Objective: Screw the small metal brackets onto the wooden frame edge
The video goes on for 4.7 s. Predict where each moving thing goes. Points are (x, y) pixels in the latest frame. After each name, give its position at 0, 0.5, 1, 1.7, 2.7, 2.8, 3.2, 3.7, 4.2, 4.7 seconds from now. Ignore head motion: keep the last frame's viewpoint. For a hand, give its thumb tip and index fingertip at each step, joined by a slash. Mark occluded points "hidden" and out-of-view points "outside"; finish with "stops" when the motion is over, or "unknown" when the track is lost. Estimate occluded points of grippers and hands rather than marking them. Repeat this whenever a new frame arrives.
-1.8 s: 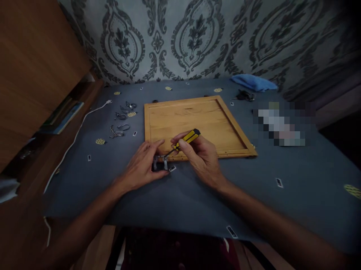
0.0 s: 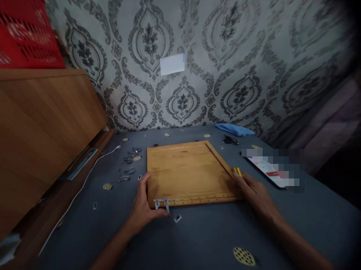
yellow and black screwdriver: (240, 182) (241, 188) (240, 187) (180, 186) (176, 190) (176, 190) (174, 191) (166, 190) stops
left hand: (169, 212)/(149, 174) (171, 219)/(157, 179) (171, 224)/(164, 187) (175, 224)/(167, 190) (174, 221)/(168, 190) (174, 220)/(168, 190) (174, 220)/(168, 189) (174, 220)/(168, 185) stops
right hand: (230, 172)/(235, 185) (231, 173)/(234, 186) (231, 173)/(235, 185) (177, 181)/(178, 190) (174, 186)/(173, 191) (174, 187)/(173, 192) (168, 189)/(170, 192) (161, 197)/(163, 193) (163, 196)/(158, 186) (162, 198)/(159, 188)

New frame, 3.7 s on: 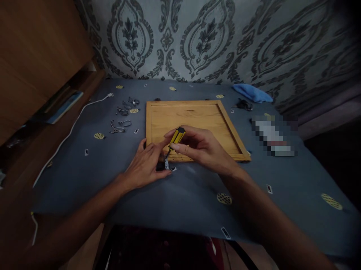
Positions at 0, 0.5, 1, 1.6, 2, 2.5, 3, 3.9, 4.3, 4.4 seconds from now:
left hand: (170, 170)/(170, 139) (171, 170)/(169, 140) (170, 171)/(169, 140) (170, 170)/(170, 142) (170, 170)/(170, 144) (172, 173)/(169, 143) (188, 146)/(187, 134) (179, 143)/(180, 133) (180, 143)/(184, 132) (180, 142)/(185, 132)
right hand: (169, 147)/(168, 144) (171, 146)/(163, 137) (170, 148)/(163, 139) (172, 150)/(166, 139) (170, 153)/(168, 142) (166, 154)/(170, 148) (166, 149)/(174, 153) (162, 173)/(167, 143) (161, 174)/(165, 146) (161, 174)/(165, 146)

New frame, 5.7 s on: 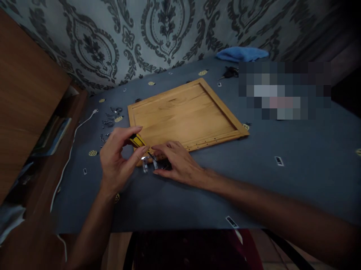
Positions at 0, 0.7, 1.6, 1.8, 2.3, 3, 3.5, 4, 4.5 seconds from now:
left hand: (145, 144)/(142, 127) (143, 142)/(138, 128) (148, 147)/(143, 131) (147, 145)/(142, 129) (146, 145)/(140, 128) (152, 146)/(152, 131) (148, 142)/(146, 125) (148, 143)/(147, 125) (146, 147)/(148, 127)

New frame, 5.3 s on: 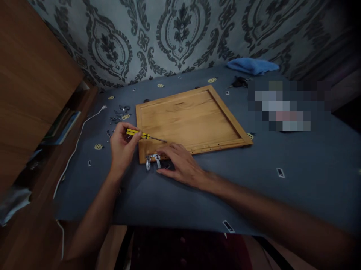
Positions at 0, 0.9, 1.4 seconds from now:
yellow and black screwdriver: (144, 136) (155, 147) (155, 147)
left hand: (143, 131)/(135, 130) (163, 173)/(156, 145) (162, 168)/(156, 145)
right hand: (156, 170)/(155, 154) (158, 169)/(153, 152) (165, 167)/(152, 154)

